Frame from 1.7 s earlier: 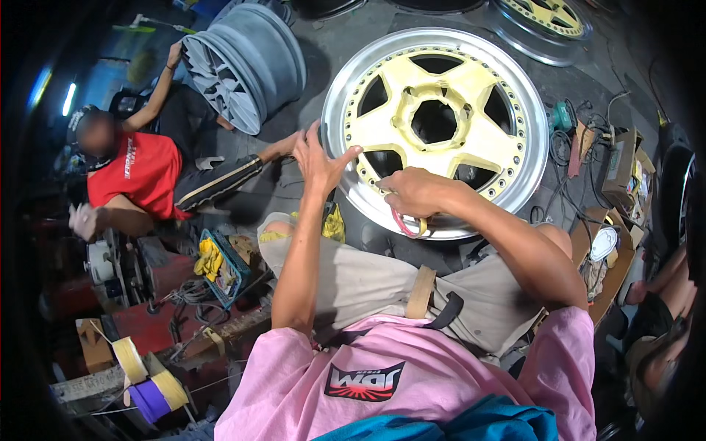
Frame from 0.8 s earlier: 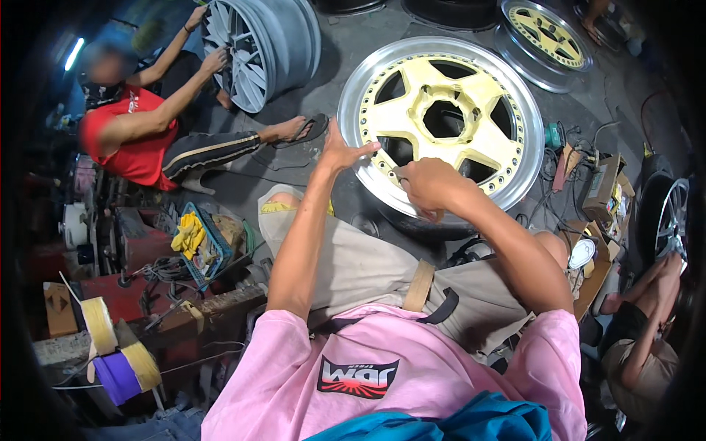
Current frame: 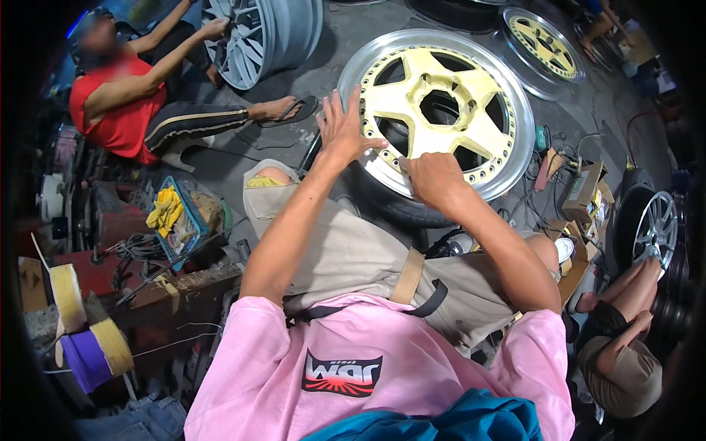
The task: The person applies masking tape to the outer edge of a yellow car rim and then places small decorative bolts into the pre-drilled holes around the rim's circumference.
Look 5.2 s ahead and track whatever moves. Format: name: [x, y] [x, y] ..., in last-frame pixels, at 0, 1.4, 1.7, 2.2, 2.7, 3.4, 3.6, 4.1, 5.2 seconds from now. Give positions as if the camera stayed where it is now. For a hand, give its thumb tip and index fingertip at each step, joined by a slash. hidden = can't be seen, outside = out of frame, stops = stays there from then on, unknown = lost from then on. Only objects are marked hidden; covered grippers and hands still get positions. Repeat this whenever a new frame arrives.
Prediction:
yellow masking tape roll with red core: hidden hidden hidden [572, 129] [556, 124] [556, 146] [561, 151] [555, 148] [560, 136]
left hand: [384, 146]/[353, 86] [411, 165]/[398, 99] [409, 169]/[404, 104] [388, 183]/[392, 160] [362, 146]/[376, 132] [385, 172]/[398, 157] [394, 172]/[405, 159] [380, 121]/[382, 117] [360, 102]/[348, 107]
right hand: [417, 175]/[415, 171] [445, 182]/[448, 179] [448, 185]/[450, 186] [573, 124]/[573, 134] [553, 115]/[555, 127] [551, 131]/[552, 138] [554, 134]/[555, 140] [549, 138]/[551, 147] [550, 128]/[555, 135]

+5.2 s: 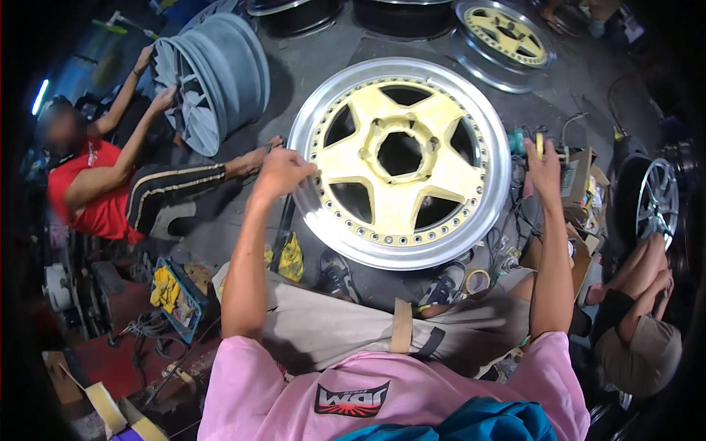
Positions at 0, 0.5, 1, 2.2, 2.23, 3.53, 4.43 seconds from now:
yellow five-spoke car rim with silver lip: [399, 158] [398, 155] [411, 151] [416, 150] [415, 151] [403, 158] [403, 158]
yellow masking tape roll with red core: [539, 146] [503, 133] [513, 202] [540, 201] [545, 202] [370, 242] [356, 247]
left hand: [314, 167]/[304, 176] [290, 177]/[296, 191] [307, 112]/[305, 117] [301, 122]/[298, 119] [295, 123]/[292, 120] [338, 198]/[343, 195] [322, 168]/[314, 168]
right hand: [527, 141]/[534, 144] [486, 127]/[500, 129] [494, 199]/[500, 195] [535, 200]/[525, 207] [536, 197]/[525, 204] [375, 275]/[378, 257] [341, 227]/[337, 210]

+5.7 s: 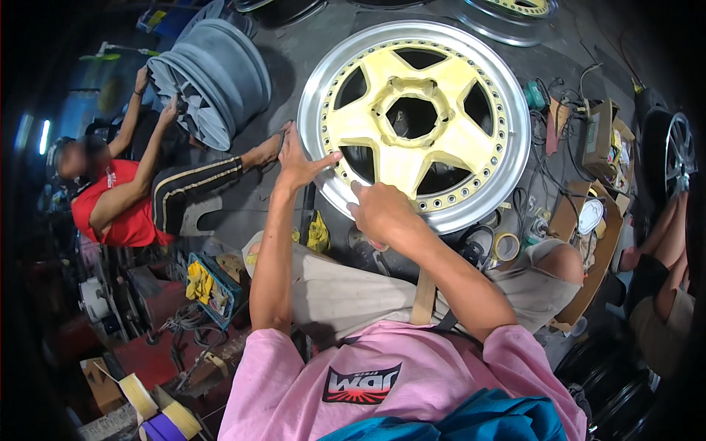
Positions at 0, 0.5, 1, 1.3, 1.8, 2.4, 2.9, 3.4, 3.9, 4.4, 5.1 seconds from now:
yellow masking tape roll with red core: [377, 237] [383, 233] [385, 224] [391, 226] [381, 219] [388, 217] [401, 214] [399, 217] hidden hidden hidden
left hand: [339, 158]/[295, 123] [340, 144]/[306, 128] [340, 137]/[314, 125] [345, 152]/[333, 139] [354, 161]/[336, 141] [353, 152]/[330, 140] [366, 166]/[327, 148] [366, 165]/[322, 151] [367, 176]/[332, 148] [381, 179]/[361, 173] [390, 188]/[369, 186]
right hand: [351, 207]/[361, 198] [358, 209]/[365, 189] [363, 199]/[370, 187] [366, 197]/[371, 191] [375, 208]/[379, 204] [381, 208]/[381, 199] [398, 202]/[394, 195] [391, 208]/[386, 195] [405, 200]/[410, 199] [410, 197]/[419, 196] [432, 195]/[438, 189]

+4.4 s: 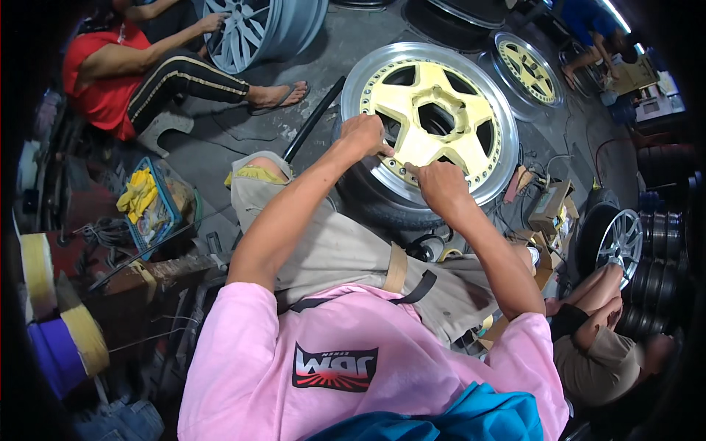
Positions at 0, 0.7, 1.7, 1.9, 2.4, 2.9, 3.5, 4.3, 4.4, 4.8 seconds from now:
yellow masking tape roll with red core: hidden hidden [547, 172] [548, 180] [548, 182] [543, 183] [530, 176] [537, 242] [537, 249] [537, 275]
left hand: [390, 155]/[374, 143] [396, 164]/[377, 156] [369, 146]/[380, 136] [361, 127]/[372, 122] [373, 152]/[382, 145] [383, 165]/[391, 157] [385, 155]/[383, 152] [401, 207]/[397, 198] [400, 236]/[397, 226] [418, 231]/[425, 222]
right hand: [418, 173]/[421, 178] [438, 178]/[443, 177] [544, 165]/[543, 169] [544, 170]/[544, 173] [542, 173]/[543, 177] [538, 176]/[543, 177] [525, 172]/[531, 173] [456, 271]/[463, 264] [461, 267]/[468, 261] [530, 269]/[539, 268]

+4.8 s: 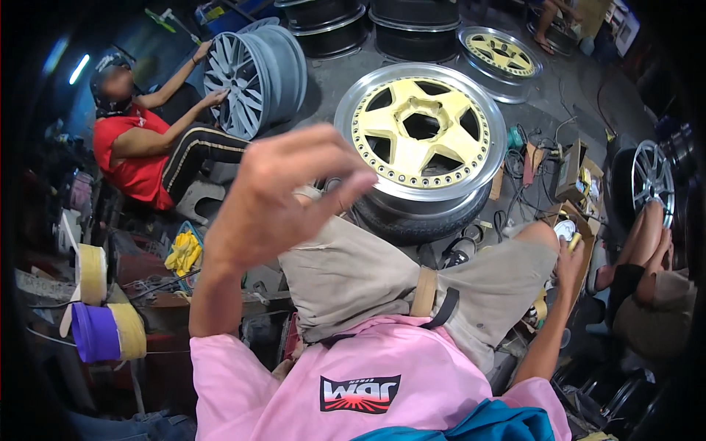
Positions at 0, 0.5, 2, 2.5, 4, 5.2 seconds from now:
yellow masking tape roll with red core: [574, 243] [499, 167] [405, 132] [533, 111] [436, 139] [423, 146]
left hand: [362, 184]/[363, 175] [409, 158]/[407, 127] [389, 126]/[397, 133] [352, 105]/[349, 115] [402, 108]/[408, 125] [387, 126]/[384, 130]
right hand: [565, 239]/[574, 235] [540, 164]/[514, 165] [524, 154]/[521, 150] [540, 99]/[532, 107] [440, 161]/[441, 153] [423, 154]/[416, 134]

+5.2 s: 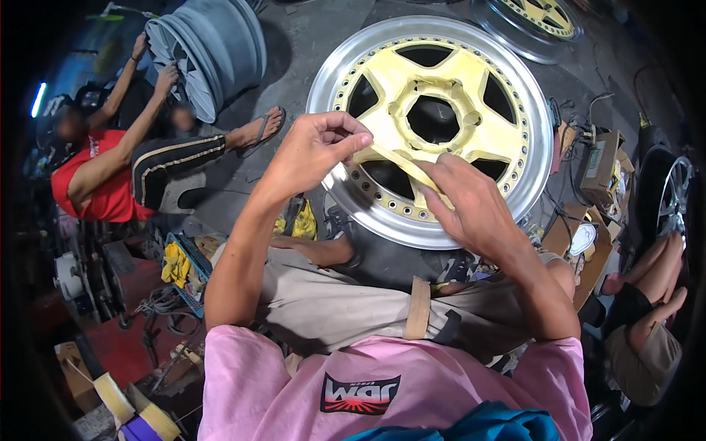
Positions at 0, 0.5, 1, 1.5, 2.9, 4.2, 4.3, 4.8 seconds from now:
yellow masking tape roll with red core: [429, 183] [418, 239] hidden hidden hidden hidden hidden hidden
left hand: [373, 145]/[369, 145] [356, 168]/[354, 162] [357, 167]/[356, 159] [347, 156]/[335, 156] [339, 192]/[361, 167] [367, 219]/[378, 191] [369, 221]/[380, 193] [389, 233]/[402, 204]
right hand: [428, 195]/[419, 162] [403, 217]/[391, 205] [402, 230]/[388, 193] [399, 233]/[388, 194] [414, 213]/[408, 210] [429, 245]/[421, 214] [431, 244]/[422, 213] [441, 240]/[432, 220]

